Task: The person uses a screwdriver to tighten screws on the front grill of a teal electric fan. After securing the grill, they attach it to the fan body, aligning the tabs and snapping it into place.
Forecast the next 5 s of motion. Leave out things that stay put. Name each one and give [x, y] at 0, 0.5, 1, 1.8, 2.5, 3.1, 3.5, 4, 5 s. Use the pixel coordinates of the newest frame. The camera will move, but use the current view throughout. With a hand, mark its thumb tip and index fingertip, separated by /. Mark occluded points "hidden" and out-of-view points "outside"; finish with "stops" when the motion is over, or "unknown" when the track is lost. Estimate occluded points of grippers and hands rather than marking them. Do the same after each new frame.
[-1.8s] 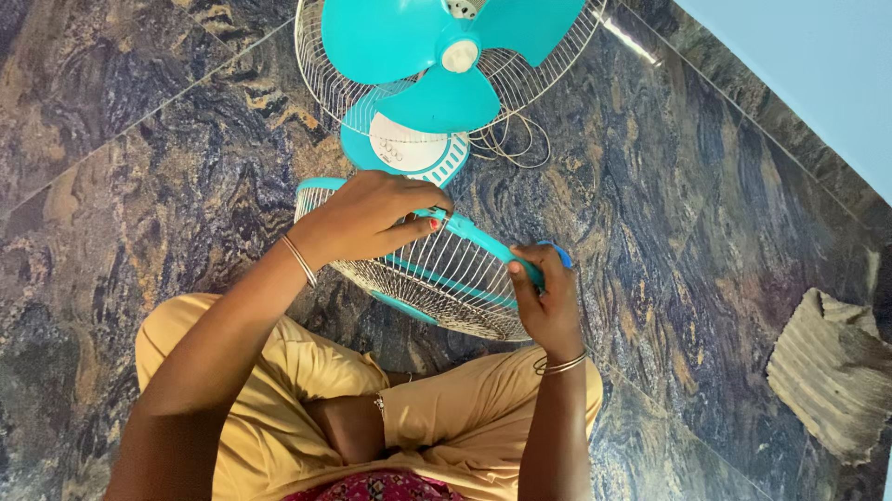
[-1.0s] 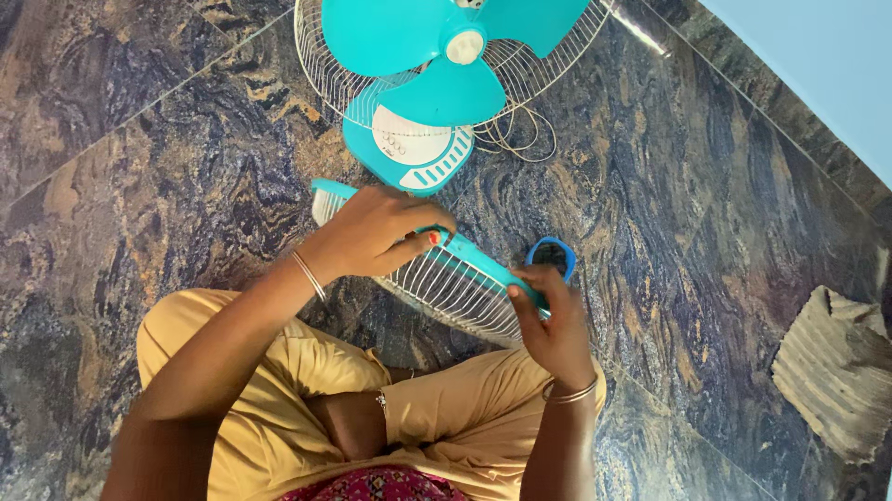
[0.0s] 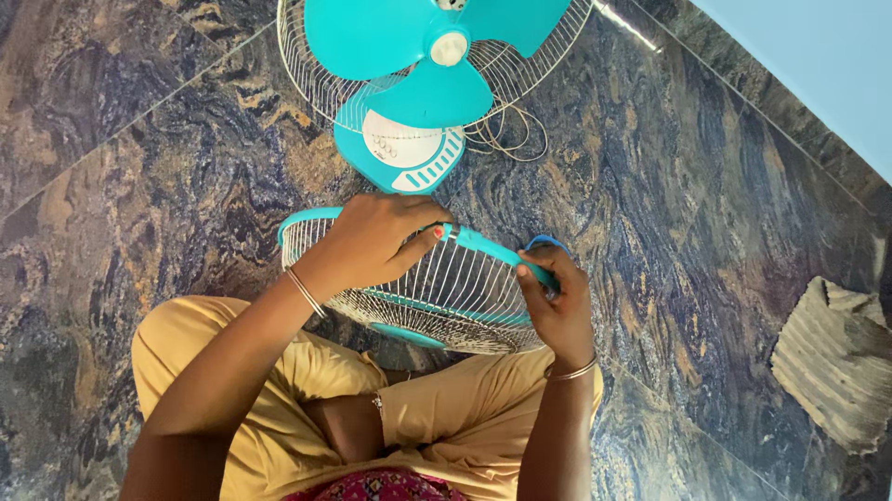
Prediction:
white wire front fan grill with teal badge: [418, 292] [416, 290] [419, 289] [388, 262] [380, 262] [334, 238] [334, 238] [361, 261] [390, 269]
teal plastic grill locking ring: [493, 249] [487, 246] [487, 244] [416, 197] [404, 196] [349, 137] [351, 139] [367, 184] [398, 198]
left hand: [438, 235]/[447, 223] [439, 233]/[444, 223] [465, 245]/[456, 224] [342, 187]/[340, 173] [317, 188]/[313, 179] [195, 162]/[201, 160] [195, 167]/[202, 169] [234, 190]/[233, 186] [289, 202]/[289, 189]
right hand: [519, 268]/[522, 259] [510, 264]/[514, 260] [507, 263]/[510, 247] [506, 289]/[508, 272] [515, 272]/[502, 279] [434, 302]/[461, 258] [462, 276]/[455, 260] [510, 279]/[495, 267] [522, 284]/[506, 274]

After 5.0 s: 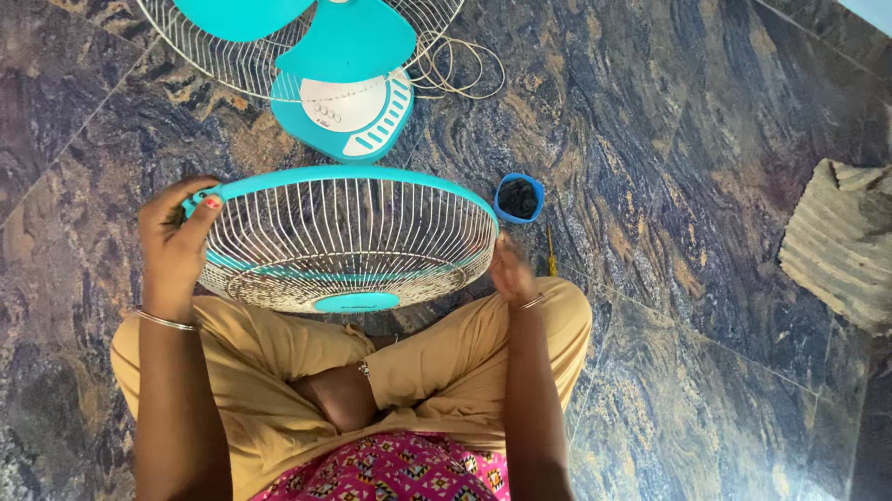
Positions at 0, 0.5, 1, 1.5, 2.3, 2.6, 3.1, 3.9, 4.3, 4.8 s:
white wire front fan grill with teal badge: [348, 248] [318, 235] [325, 213] [343, 226] [359, 239] [356, 243] [356, 245] [368, 233] [361, 222] [345, 209]
teal plastic grill locking ring: [341, 173] [302, 130] [300, 110] [321, 143] [342, 179] [342, 184] [340, 189] [352, 171] [352, 162] [350, 150]
left hand: [216, 200]/[215, 186] [161, 190]/[160, 187] [158, 188]/[161, 186] [183, 197]/[189, 192] [215, 209]/[218, 200] [213, 210]/[217, 203] [213, 214]/[217, 205] [242, 201]/[239, 205] [241, 195]/[237, 206] [276, 177]/[261, 180]
right hand: [499, 239]/[483, 231] [459, 244]/[456, 224] [433, 261]/[456, 219] [513, 229]/[492, 212] [518, 205]/[507, 210] [511, 209]/[505, 204] [509, 212]/[505, 213] [520, 204]/[502, 194] [512, 180]/[504, 165] [428, 187]/[454, 119]

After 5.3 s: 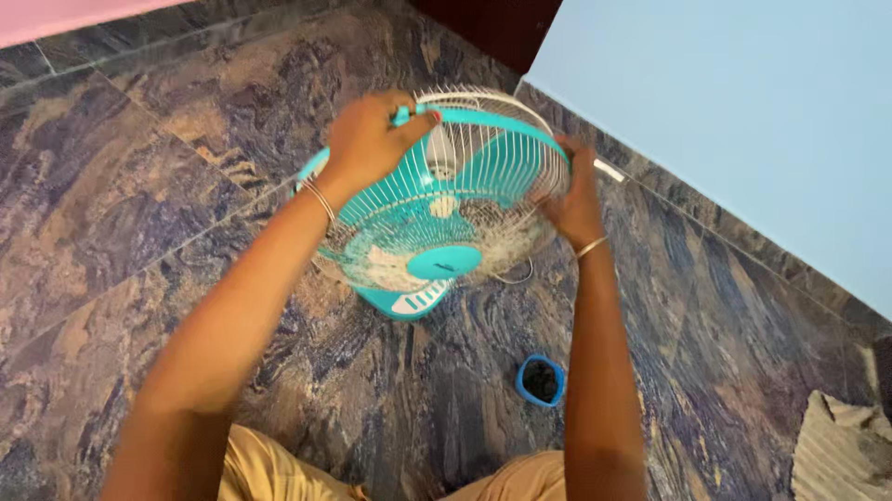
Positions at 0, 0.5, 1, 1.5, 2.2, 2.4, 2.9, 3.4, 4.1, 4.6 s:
white wire front fan grill with teal badge: [439, 206] [446, 171] [451, 190] [446, 242] [446, 253] [445, 257] [440, 262] [440, 250] [443, 252] [448, 253]
teal plastic grill locking ring: [488, 118] [503, 91] [512, 125] [537, 159] [543, 154] [535, 162] [535, 169] [526, 149] [541, 154] [552, 156]
teal table fan body: [438, 216] [453, 166] [460, 184] [449, 242] [451, 265] stops
left hand: [433, 114]/[408, 121] [424, 94]/[393, 102] [445, 121]/[417, 127] [469, 146]/[432, 148] [477, 137]/[444, 139] [482, 152]/[447, 149] [496, 168]/[458, 157] [501, 153]/[471, 132] [480, 145]/[459, 131] [418, 176]/[429, 130]
right hand: [547, 183]/[571, 137] [411, 261]/[427, 250] [406, 287]/[429, 257] [396, 339]/[424, 301] [491, 291]/[551, 230] [463, 277]/[511, 150] [472, 282]/[515, 154] [487, 260]/[535, 129] [490, 265]/[510, 142] [499, 266]/[523, 140]

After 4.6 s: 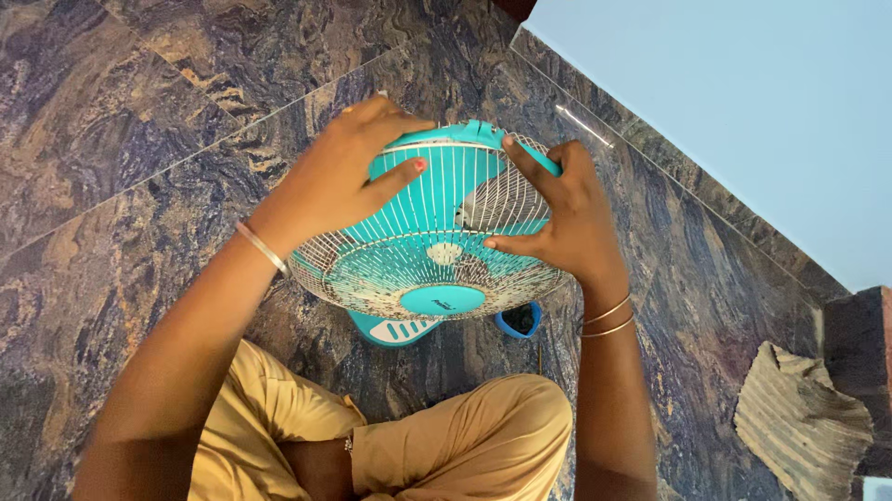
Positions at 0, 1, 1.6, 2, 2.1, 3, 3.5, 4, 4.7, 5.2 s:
teal plastic grill locking ring: [532, 153] [509, 138] [518, 140] [521, 135] [524, 138] [525, 140] [528, 140] [530, 144] [533, 148] [537, 150]
left hand: [418, 164]/[428, 125] [361, 266]/[315, 157] [367, 264]/[319, 162] [366, 260]/[321, 162] [366, 261]/[319, 166] [364, 263]/[323, 162] [353, 249]/[336, 152] [347, 239]/[346, 160] [349, 241]/[339, 139] [333, 174]/[324, 138]
right hand: [484, 252]/[508, 140] [480, 249]/[531, 134] [486, 245]/[537, 146] [485, 242]/[539, 142] [487, 242]/[541, 143] [490, 241]/[546, 152] stops

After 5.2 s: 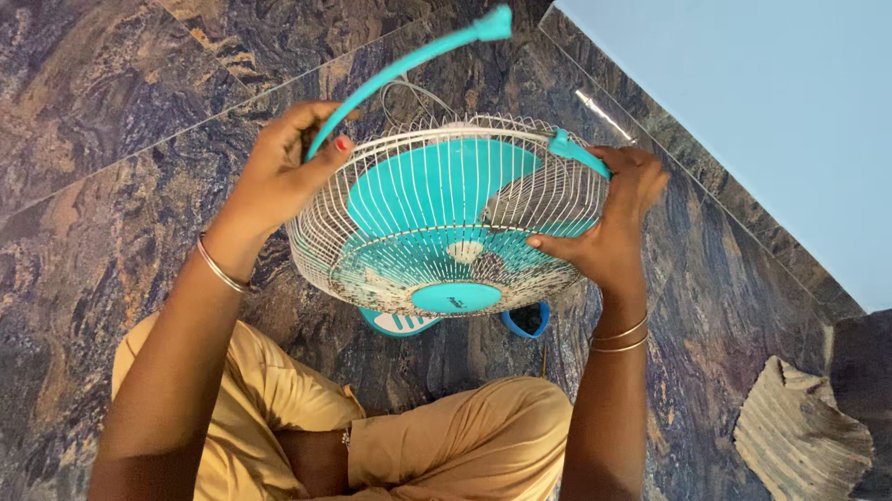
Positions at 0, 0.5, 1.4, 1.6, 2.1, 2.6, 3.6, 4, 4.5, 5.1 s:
white wire front fan grill with teal badge: [450, 230] [463, 237] [461, 244] [459, 244] [455, 248] [449, 261] [448, 291] [441, 290] [437, 297] [419, 284]
teal plastic grill locking ring: [580, 156] [569, 156] [557, 151] [554, 150] [539, 142] [526, 161] [528, 245] [512, 239] [504, 234] [571, 215]
left hand: [361, 163]/[353, 123] [378, 159]/[350, 156] [338, 273]/[284, 247] [360, 315]/[300, 262] [367, 316]/[298, 267] [372, 319]/[310, 273] [362, 322]/[307, 277] [359, 325]/[307, 277] [355, 326]/[308, 279] [348, 322]/[299, 277]
right hand: [517, 246]/[592, 154] [525, 198]/[603, 158] [551, 183]/[594, 172] [553, 185]/[597, 168] [553, 191]/[584, 159] [577, 190]/[582, 166] [540, 249]/[527, 229] [516, 253]/[505, 228] [518, 243]/[514, 225] [599, 216]/[600, 206]

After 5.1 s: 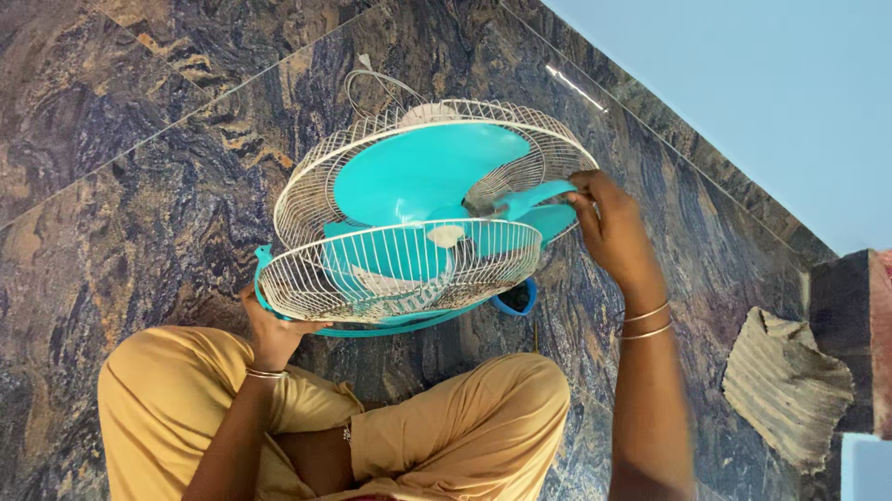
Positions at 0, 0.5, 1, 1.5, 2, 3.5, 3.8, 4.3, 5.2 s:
white wire front fan grill with teal badge: [400, 274] [400, 269] [418, 268] [450, 221] [446, 212] [433, 211] [442, 208] [444, 204] [446, 224]
teal plastic grill locking ring: [544, 193] [542, 211] [502, 251] [556, 185] [545, 178] [517, 192] [525, 161] [530, 177] [549, 200]
left hand: [331, 319]/[275, 278] [332, 316]/[269, 271] [343, 319]/[283, 277] [362, 294]/[284, 252] [358, 293]/[274, 247] [346, 290]/[267, 258] [351, 287]/[280, 248] [355, 287]/[280, 244] [359, 300]/[288, 261]
right hand: [570, 193]/[570, 182] [594, 221]/[593, 228] [552, 226]/[547, 216] [636, 170]/[627, 150] [630, 156]/[617, 138] [604, 157]/[597, 138] [605, 152]/[601, 142] [603, 149]/[596, 139] [613, 167]/[598, 150]

